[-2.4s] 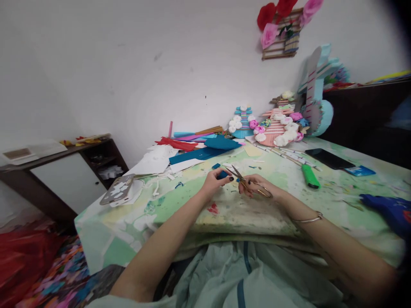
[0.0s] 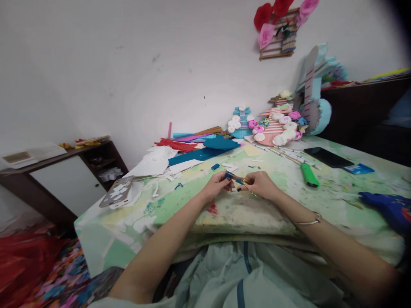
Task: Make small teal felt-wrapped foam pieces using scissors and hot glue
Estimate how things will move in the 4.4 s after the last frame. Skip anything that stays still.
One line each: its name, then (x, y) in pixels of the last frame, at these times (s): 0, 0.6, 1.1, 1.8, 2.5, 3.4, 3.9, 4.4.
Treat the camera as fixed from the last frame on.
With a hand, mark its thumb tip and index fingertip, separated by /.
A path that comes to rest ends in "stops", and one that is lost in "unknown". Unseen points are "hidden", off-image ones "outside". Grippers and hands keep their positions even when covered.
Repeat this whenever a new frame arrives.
gold-handled scissors: (245, 181) (244, 182) (248, 176) (244, 182) (245, 181) (245, 181) (253, 171) (251, 174)
small teal felt-wrapped foam piece: (229, 175) (229, 177) (229, 175) (230, 177) (230, 177) (230, 178) (228, 176) (221, 177)
left hand: (234, 178)/(236, 179) (234, 178)/(236, 179) (234, 177)/(235, 179) (234, 179)/(236, 180) (235, 180)/(236, 180) (235, 180)/(236, 181) (234, 179)/(235, 178) (232, 179)/(227, 180)
right hand: (236, 187)/(250, 189) (236, 188)/(250, 189) (239, 178)/(253, 185) (237, 187)/(249, 188) (237, 187)/(250, 189) (236, 186)/(250, 189) (245, 172)/(255, 179) (249, 178)/(255, 182)

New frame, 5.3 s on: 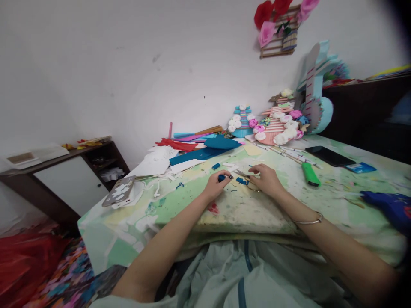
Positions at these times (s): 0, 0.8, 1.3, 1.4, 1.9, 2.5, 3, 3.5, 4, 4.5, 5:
small teal felt-wrapped foam piece: (222, 178) (226, 176) (228, 176) (229, 174) (240, 165) (232, 162) (231, 167) (230, 171) stops
left hand: (232, 178)/(232, 178) (234, 178)/(226, 176) (236, 179)/(229, 176) (236, 178)/(229, 177) (238, 170)/(236, 170) (230, 167)/(231, 167) (228, 169)/(227, 169) (228, 172)/(229, 171) stops
right hand: (251, 176)/(250, 174) (248, 177)/(241, 176) (243, 176)/(243, 176) (243, 176)/(243, 174) (238, 173)/(238, 178) (233, 165)/(231, 167) (233, 168)/(230, 168) (233, 173)/(230, 173) (233, 169)/(233, 170) stops

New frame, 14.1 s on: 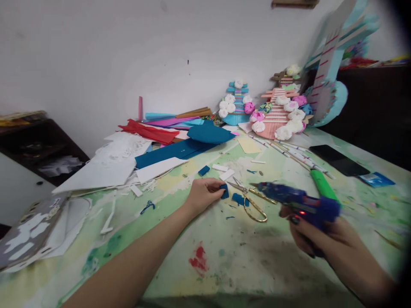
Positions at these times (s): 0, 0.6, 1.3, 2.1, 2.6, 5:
small teal felt-wrapped foam piece: (224, 191) (225, 189) (225, 190) (225, 190) (225, 190) (235, 199)
blue hot glue gun: (303, 205) (263, 199) (262, 200) (264, 200) (266, 202) (287, 224)
left hand: (224, 191)/(226, 186) (226, 193)/(227, 187) (226, 194)/(228, 189) (226, 194)/(228, 189) (226, 193)/(229, 189) (234, 203)/(233, 194)
right hand: (283, 213)/(293, 240) (252, 207)/(265, 228) (252, 209)/(264, 229) (253, 208)/(260, 223) (255, 210)/(258, 218) (267, 229)/(264, 222)

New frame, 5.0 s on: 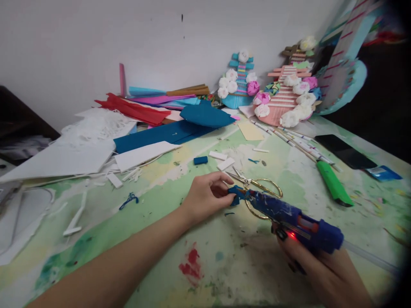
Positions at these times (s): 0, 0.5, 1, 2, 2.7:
blue hot glue gun: (301, 227) (294, 225) stops
right hand: (276, 231)/(270, 221) (273, 229)/(268, 227) (273, 230)/(268, 228) (273, 231)/(266, 226) (273, 231)/(271, 233)

